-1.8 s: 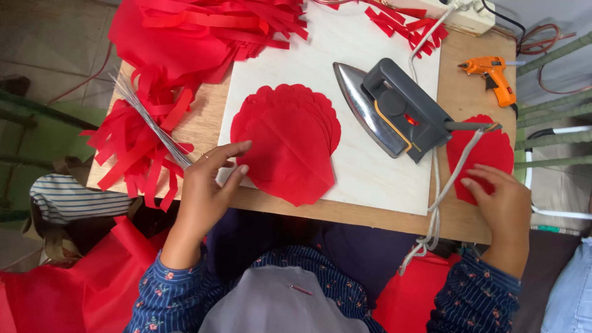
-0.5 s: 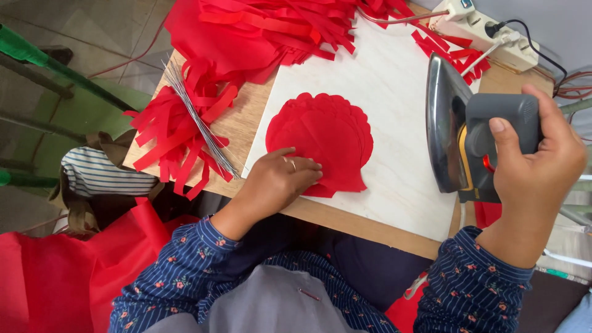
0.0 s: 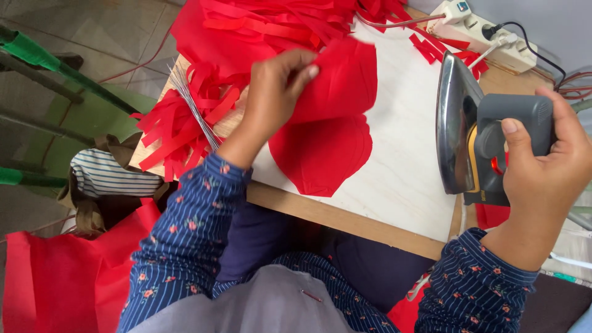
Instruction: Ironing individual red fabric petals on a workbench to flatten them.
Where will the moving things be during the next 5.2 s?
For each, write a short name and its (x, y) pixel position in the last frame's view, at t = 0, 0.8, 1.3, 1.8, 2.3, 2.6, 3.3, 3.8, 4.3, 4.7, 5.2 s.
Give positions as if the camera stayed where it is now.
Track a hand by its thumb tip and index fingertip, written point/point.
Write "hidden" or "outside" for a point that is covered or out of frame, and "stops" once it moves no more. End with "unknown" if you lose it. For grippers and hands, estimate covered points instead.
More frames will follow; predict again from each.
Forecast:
grey electric clothes iron: (486, 137) (475, 143) (344, 142) (347, 142) (351, 141) (372, 136) (386, 158) (393, 157) (377, 158) (396, 157) (429, 148)
red scalloped fabric petal: (331, 83) (323, 139) (290, 131) stops
left hand: (315, 68)/(319, 64) (295, 157)/(299, 143) (299, 186)/(302, 163) (293, 184)/(291, 167) (308, 179)/(304, 153) (308, 175)/(304, 153) (331, 175)/(301, 117) stops
right hand: (510, 123)/(538, 90) (493, 132)/(518, 97) (339, 125)/(347, 97) (335, 125)/(349, 97) (340, 121)/(356, 96) (361, 115)/(377, 87) (369, 137)/(392, 122) (379, 140)/(400, 126) (363, 141)/(387, 125) (382, 134)/(407, 119) (422, 138)/(439, 100)

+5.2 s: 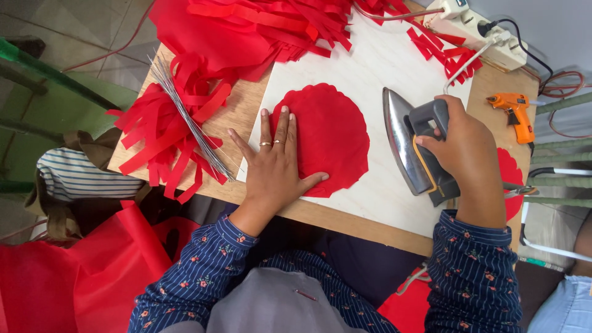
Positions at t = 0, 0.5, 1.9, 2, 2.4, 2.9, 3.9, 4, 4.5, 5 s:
grey electric clothes iron: (422, 146) (423, 146) (369, 153) (355, 160) (348, 163) (340, 167) (359, 174) (350, 163) (334, 163) (337, 168)
left hand: (330, 174)/(294, 114) (330, 173)/(294, 114) (262, 94)/(273, 74) (280, 72)/(292, 64) (314, 109)/(322, 102) (316, 110)/(322, 104) (317, 107)/(324, 99) stops
right hand: (420, 139)/(437, 101) (420, 149)/(439, 104) (365, 147)/(372, 122) (351, 157)/(355, 131) (343, 162)/(344, 138) (334, 176)/(329, 151) (361, 179)/(361, 153) (345, 164)/(350, 140) (323, 171)/(327, 145) (324, 182)/(330, 157)

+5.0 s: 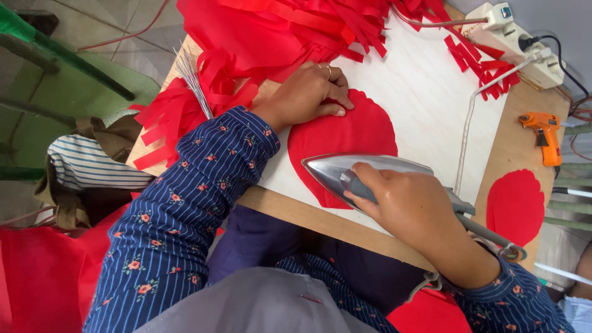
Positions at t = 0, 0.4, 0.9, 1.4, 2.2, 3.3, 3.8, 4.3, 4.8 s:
grey electric clothes iron: (365, 182) (393, 205) (383, 159) (438, 163) (465, 195) (471, 156) (474, 159) (419, 182) (427, 175)
red scalloped fabric petal: (341, 145) (341, 145) (341, 145) (341, 145) (352, 149) (393, 122) (363, 156) (355, 154) (355, 154)
left hand: (347, 113)/(354, 106) (346, 111)/(355, 105) (346, 111)/(355, 105) (347, 112)/(355, 103) (341, 95)/(355, 83) (368, 108)/(387, 106) (353, 125)/(359, 112) (343, 186)/(330, 132) (345, 191)/(327, 132)
right hand: (350, 195)/(359, 170) (390, 209)/(391, 185) (379, 170)/(382, 147) (442, 175)/(447, 147) (469, 194)/(480, 173) (470, 129)/(495, 119) (474, 130)/(497, 123) (411, 184)/(416, 159) (421, 171)/(431, 150)

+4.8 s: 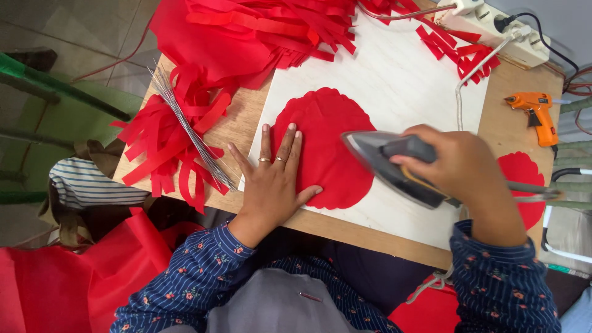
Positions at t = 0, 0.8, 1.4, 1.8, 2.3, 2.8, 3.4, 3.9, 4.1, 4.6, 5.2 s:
grey electric clothes iron: (402, 165) (431, 132) (432, 131) (430, 130) (430, 131) (430, 132) (438, 135) stops
red scalloped fabric petal: (326, 151) (326, 151) (326, 151) (326, 151) (326, 151) (326, 151) (323, 159) (543, 179) outside (524, 207) (520, 206)
right hand: (397, 162)/(406, 140) (426, 102)/(444, 88) (455, 152)/(469, 88) (436, 136)/(469, 84) (431, 132)/(468, 86) (432, 135)/(466, 83) (332, 150)/(330, 143) unknown

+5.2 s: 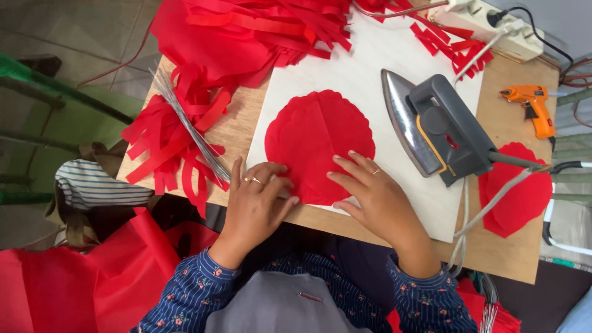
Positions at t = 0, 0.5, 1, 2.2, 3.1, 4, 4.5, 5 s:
red scalloped fabric petal: (320, 146) (320, 139) (320, 143) (321, 145) (347, 32) (322, 143) stops
left hand: (298, 199)/(290, 184) (302, 205)/(293, 184) (305, 201)/(303, 184) (311, 178)/(305, 170) (306, 171)/(319, 141) (304, 180)/(298, 157) (304, 179)/(302, 165) (296, 181)/(306, 167)
right hand: (336, 201)/(332, 178) (355, 170)/(346, 162) (343, 183)/(339, 179) (334, 174)/(326, 168) (385, 10)/(375, 8) (340, 182)/(327, 176) (343, 187)/(329, 180) (341, 193)/(327, 181)

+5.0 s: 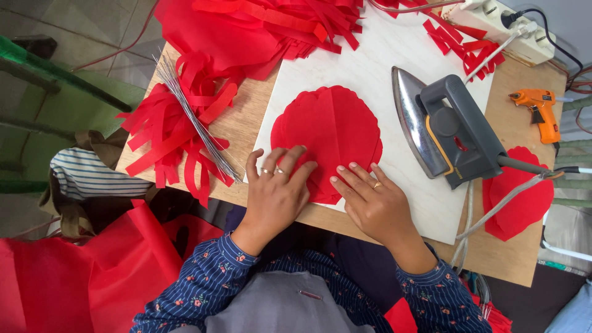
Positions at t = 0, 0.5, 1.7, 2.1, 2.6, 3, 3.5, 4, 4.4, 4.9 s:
grey electric clothes iron: (447, 127) (435, 131) (385, 131) (382, 119) (366, 113) (394, 101) (396, 107) (370, 150) (390, 147) (390, 131)
left hand: (300, 179)/(311, 165) (325, 173)/(312, 160) (325, 176)/(315, 141) (324, 176)/(331, 144) (322, 177)/(330, 146) (326, 174)/(324, 142) (327, 175)/(311, 139) (333, 182)/(305, 127) (334, 180)/(306, 126) (333, 165)/(300, 115)
right hand: (345, 193)/(332, 180) (438, 95)/(465, 80) (392, 122)/(427, 109) (382, 110)/(417, 96) (378, 109)/(401, 93) (392, 100)/(432, 88) (393, 102)/(433, 94) (377, 156)/(402, 143) (394, 152)/(430, 141) (386, 119)/(422, 115)

